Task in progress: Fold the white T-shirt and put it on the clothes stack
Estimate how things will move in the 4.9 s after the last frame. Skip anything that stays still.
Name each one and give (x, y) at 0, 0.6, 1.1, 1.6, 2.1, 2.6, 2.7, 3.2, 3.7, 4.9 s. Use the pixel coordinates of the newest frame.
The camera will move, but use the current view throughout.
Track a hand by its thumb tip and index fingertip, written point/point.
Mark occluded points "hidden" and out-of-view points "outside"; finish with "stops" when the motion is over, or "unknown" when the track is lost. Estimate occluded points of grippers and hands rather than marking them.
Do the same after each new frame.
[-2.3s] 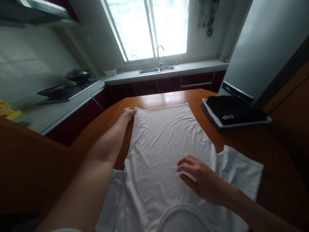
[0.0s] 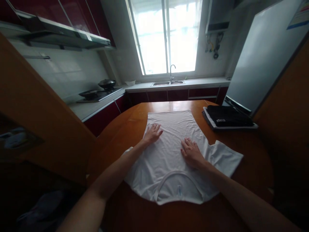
left hand: (162, 131)/(160, 126) (169, 155)/(169, 144) (159, 148)/(158, 137) (138, 154)/(134, 152) (133, 155)/(131, 152) (132, 147)/(131, 143) (134, 143)/(134, 141) (155, 147)/(153, 137) (150, 146)/(150, 137) (132, 137)/(133, 135)
right hand: (182, 149)/(182, 141) (177, 154)/(176, 144) (176, 155)/(173, 145) (178, 150)/(177, 142) (179, 150)/(177, 144) (180, 150)/(178, 144) (180, 150)/(178, 145) (177, 154)/(174, 149) stops

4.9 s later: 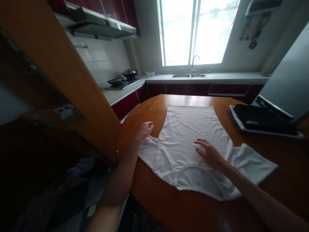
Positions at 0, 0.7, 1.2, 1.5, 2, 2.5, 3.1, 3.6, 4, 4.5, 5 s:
left hand: (152, 126)/(153, 124) (139, 149)/(133, 148) (143, 143)/(141, 144) (166, 137)/(166, 135) (163, 133)/(164, 136) (164, 139)/(164, 137) (162, 136)/(163, 136) (165, 139)/(164, 137) (165, 140)/(164, 138) (161, 134)/(162, 134) (162, 136)/(168, 137)
right hand: (197, 149)/(193, 145) (189, 146)/(186, 143) (164, 142)/(163, 146) (167, 136)/(166, 138) (172, 146)/(166, 139) (173, 148)/(171, 137) (175, 149)/(175, 150) (177, 153)/(176, 149) (179, 149)/(175, 149) (175, 145)/(173, 143) (165, 154)/(166, 142)

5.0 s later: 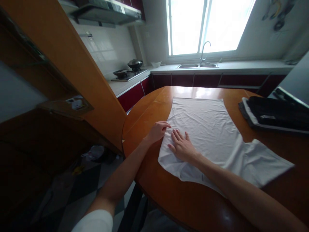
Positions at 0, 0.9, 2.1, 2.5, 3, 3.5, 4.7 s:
left hand: (167, 127)/(172, 128) (174, 126)/(171, 128) (174, 125)/(178, 124) (181, 132)/(183, 125) (179, 130)/(181, 125) (179, 130)/(181, 126) (167, 132)/(166, 132)
right hand: (169, 144)/(171, 133) (183, 135)/(182, 126) (185, 137)/(182, 130) (180, 137)/(183, 129) (166, 164)/(168, 165) (164, 165)/(166, 166) (168, 145)/(171, 134)

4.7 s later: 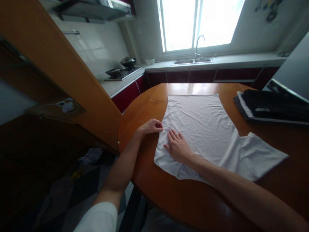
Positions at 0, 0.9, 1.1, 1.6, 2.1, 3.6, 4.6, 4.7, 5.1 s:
left hand: (163, 131)/(162, 130) (167, 127)/(167, 126) (165, 122)/(165, 123) (165, 124)/(164, 123) (169, 125)/(171, 119) (169, 124)/(170, 119) unknown
right hand: (165, 144)/(167, 133) (160, 150)/(159, 139) (158, 158)/(156, 144) (160, 149)/(157, 139) (166, 144)/(167, 135) (157, 183)/(148, 161) (159, 182)/(149, 165) (159, 185)/(149, 167) (156, 171)/(149, 158)

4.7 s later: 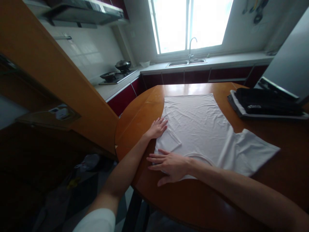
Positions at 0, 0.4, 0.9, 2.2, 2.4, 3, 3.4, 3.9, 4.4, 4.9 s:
right hand: (159, 187)/(148, 170) (155, 173)/(148, 161) (156, 175)/(148, 160) (222, 143)/(216, 133) (257, 146)/(252, 138) (265, 142)/(270, 139) (267, 147)/(266, 145) (271, 147)/(274, 149) (274, 142)/(277, 145) (248, 133)/(245, 132)

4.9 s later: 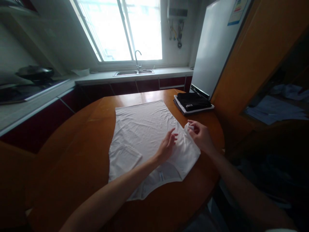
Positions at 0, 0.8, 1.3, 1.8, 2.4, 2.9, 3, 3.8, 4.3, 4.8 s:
left hand: (174, 134)/(175, 129) (175, 142)/(179, 138) (171, 146)/(179, 144) (172, 146)/(176, 147) (177, 145)/(179, 143) (173, 144)/(173, 142) (174, 144)/(173, 142) (174, 144)/(174, 143) (175, 144)/(176, 138) (174, 141)/(175, 140)
right hand: (188, 129)/(187, 128) (178, 120)/(178, 126) (179, 128)/(177, 129) (178, 129)/(178, 128) (174, 131)/(176, 131) (176, 128)/(178, 129) (177, 127)/(177, 128) (175, 129)/(176, 131) (176, 127)/(176, 128) (176, 128)/(176, 128)

